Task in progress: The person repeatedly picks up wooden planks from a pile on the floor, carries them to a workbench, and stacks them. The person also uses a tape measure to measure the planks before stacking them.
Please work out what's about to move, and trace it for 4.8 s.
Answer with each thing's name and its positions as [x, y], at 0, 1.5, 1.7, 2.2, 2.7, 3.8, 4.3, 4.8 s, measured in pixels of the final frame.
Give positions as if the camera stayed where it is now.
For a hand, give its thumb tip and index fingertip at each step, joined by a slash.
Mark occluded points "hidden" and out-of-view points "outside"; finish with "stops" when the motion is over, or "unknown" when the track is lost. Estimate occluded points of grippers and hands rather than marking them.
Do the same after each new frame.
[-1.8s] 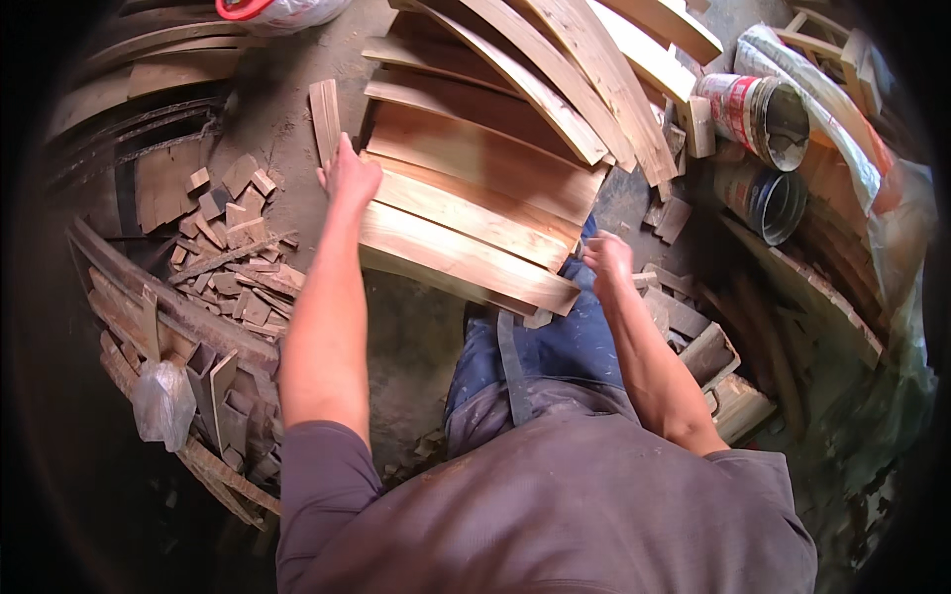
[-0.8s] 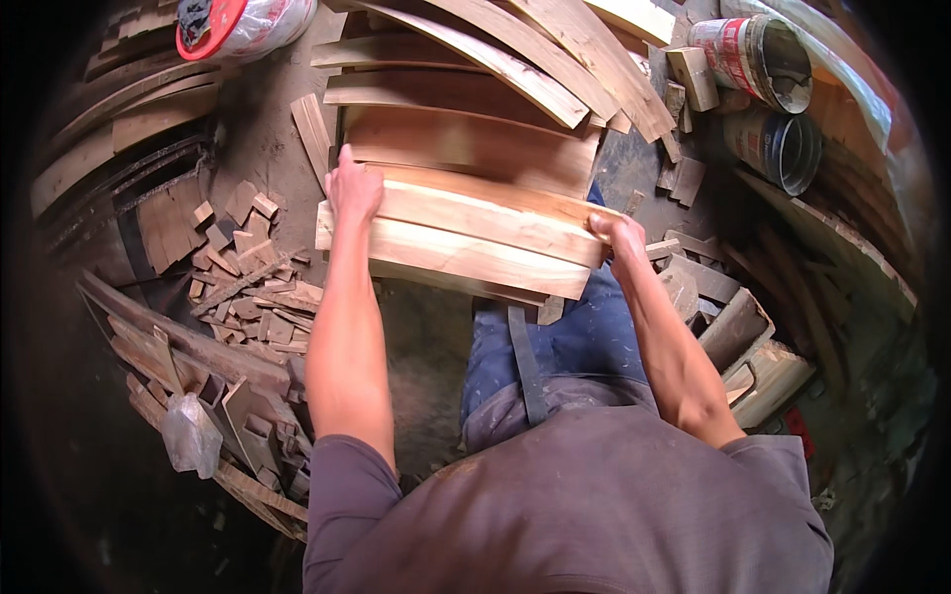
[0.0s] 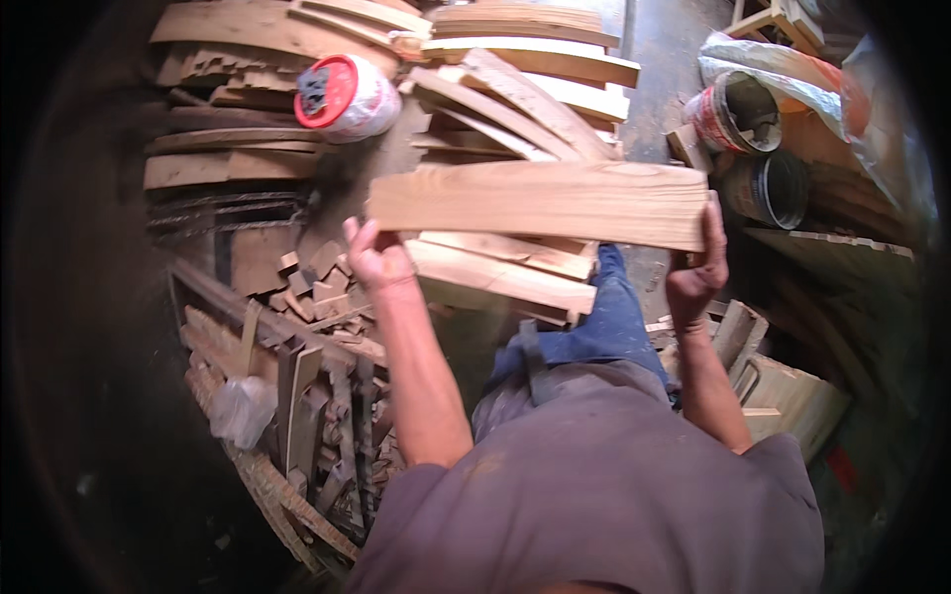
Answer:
wide tan wooden plank: [538, 202] [587, 577] [569, 584] [623, 588] [677, 529] [657, 511] [647, 545] [647, 545]
left hand: [373, 223]/[350, 215] [570, 566]/[595, 567] [571, 568]/[587, 563] [625, 522]/[638, 513] [624, 519]/[633, 511] [623, 521]/[633, 511] [598, 518]/[618, 517] [494, 403]/[491, 380]
right hand: [679, 239]/[710, 207] [577, 561]/[584, 551] [565, 574]/[571, 567] [606, 590]/[617, 590] [671, 539]/[684, 532] [652, 516]/[672, 518] [616, 541]/[633, 541] [551, 492]/[559, 477]

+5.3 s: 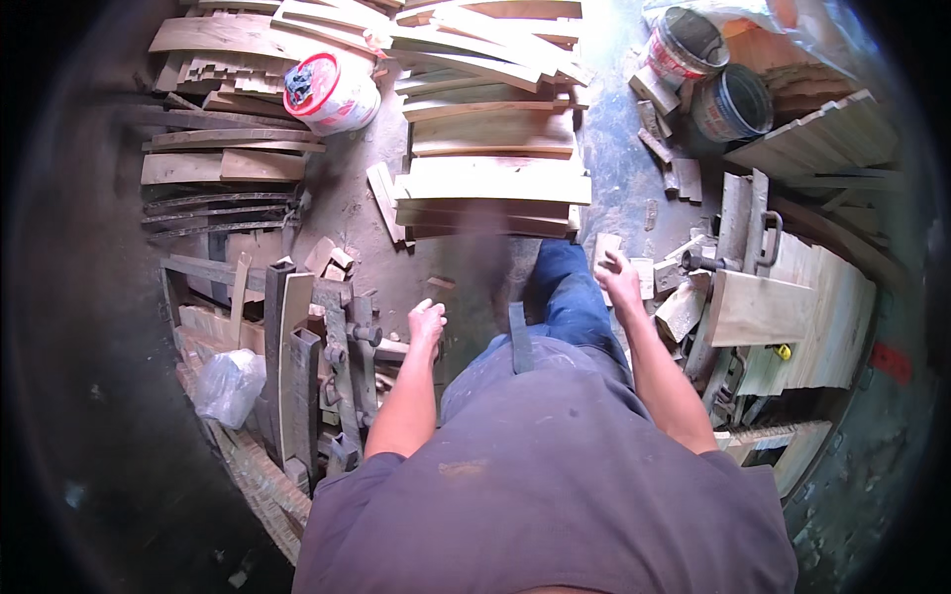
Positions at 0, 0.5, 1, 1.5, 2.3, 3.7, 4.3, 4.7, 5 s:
pale wooden plank: [493, 189] [492, 195] [478, 196] [465, 208] [477, 185] [502, 139] stops
left hand: [443, 309]/[430, 300] [398, 207]/[381, 211] [390, 179]/[398, 189] [379, 213]/[389, 218] [399, 196]/[391, 209] [422, 165]/[403, 165] [407, 152]/[381, 148] [448, 136]/[438, 116] [461, 132]/[458, 127]
right hand: [596, 272]/[607, 251] [576, 197]/[592, 189] [558, 203]/[575, 199] [553, 223]/[571, 220] [567, 214]/[576, 213] [576, 181]/[593, 171] [561, 169]/[571, 172] [587, 150]/[598, 136] [573, 82]/[566, 51]

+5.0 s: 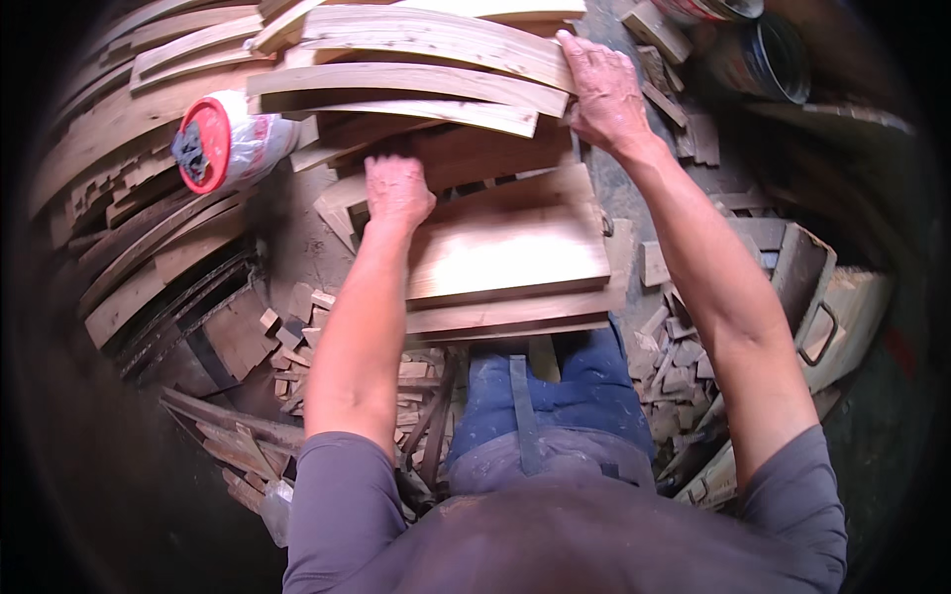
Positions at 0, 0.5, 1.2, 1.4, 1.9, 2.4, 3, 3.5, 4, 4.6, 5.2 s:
thick light wooden plank: [458, 163] [452, 171] [491, 304] [478, 324] [473, 324] [477, 297] [493, 309] stops
long curved wooden plank: [441, 40] [541, 72] [641, 189] [618, 193] [469, 212] stops
pair of curved wooden slats: [409, 94] [409, 94] [409, 94] [409, 94] [409, 94] [367, 116] hidden hidden hidden hidden hidden
narrow pale wooden plank: hidden hidden hidden hidden [428, 124] [437, 120] [446, 116] [462, 206] [460, 176] [459, 186] [465, 176]
wooden plank with dark stained grain: hidden hidden hidden hidden hidden hidden hidden [471, 145] [473, 134] [491, 136] [472, 227]
left hand: [418, 194]/[411, 185] [415, 198]/[414, 171] [424, 325]/[446, 291] [435, 337]/[454, 308] [444, 338]/[455, 320] [445, 314]/[455, 293] [443, 157]/[424, 104] [471, 190]/[455, 165] [467, 203]/[446, 171] [446, 178]/[445, 171] [408, 218]/[466, 188]
right hand: [586, 95]/[569, 40] [644, 204]/[641, 152] [694, 336]/[697, 283] [704, 334]/[705, 281] [579, 213]/[553, 168] [502, 143]/[485, 113] [523, 121]/[507, 98] [588, 111]/[594, 98] [598, 144]/[598, 131] [588, 133]/[598, 118] [609, 343]/[625, 305]

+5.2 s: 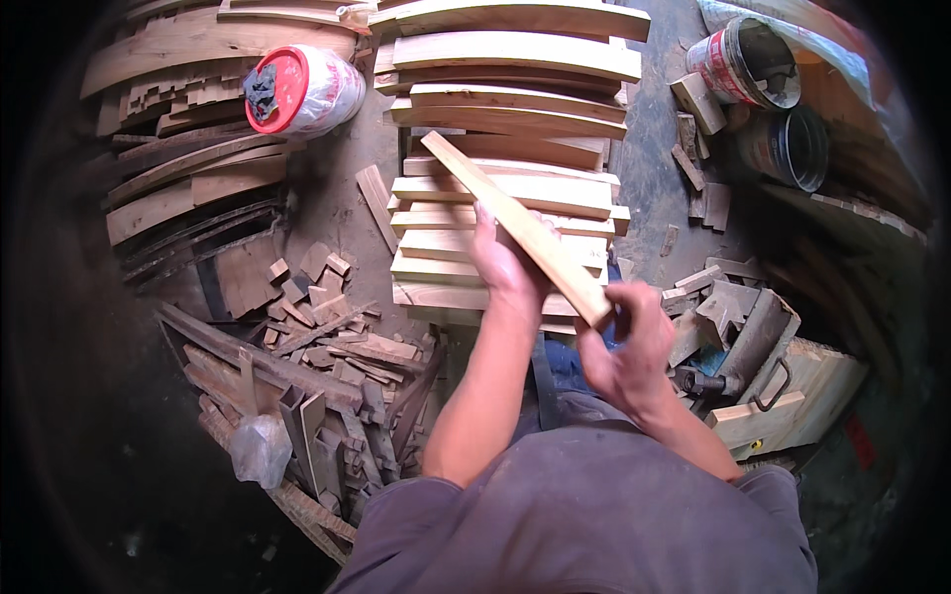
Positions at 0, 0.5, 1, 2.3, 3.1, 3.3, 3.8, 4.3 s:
wooden plank with dark stained grain: [517, 226] [542, 273] [574, 364] [673, 504] [664, 504] [664, 504] [664, 504] hidden
left hand: [471, 206]/[519, 196] [466, 230]/[537, 207] [509, 328]/[572, 309] [652, 528]/[663, 505] [598, 492]/[597, 464] [600, 483]/[600, 454] [528, 392]/[515, 357] [515, 372]/[498, 347]
right hand: [599, 324]/[615, 295] [663, 410]/[668, 397] [634, 510]/[597, 457] [637, 540]/[652, 521] [631, 510]/[647, 503] [643, 513]/[656, 508] [618, 485]/[622, 474] [654, 342]/[650, 314]

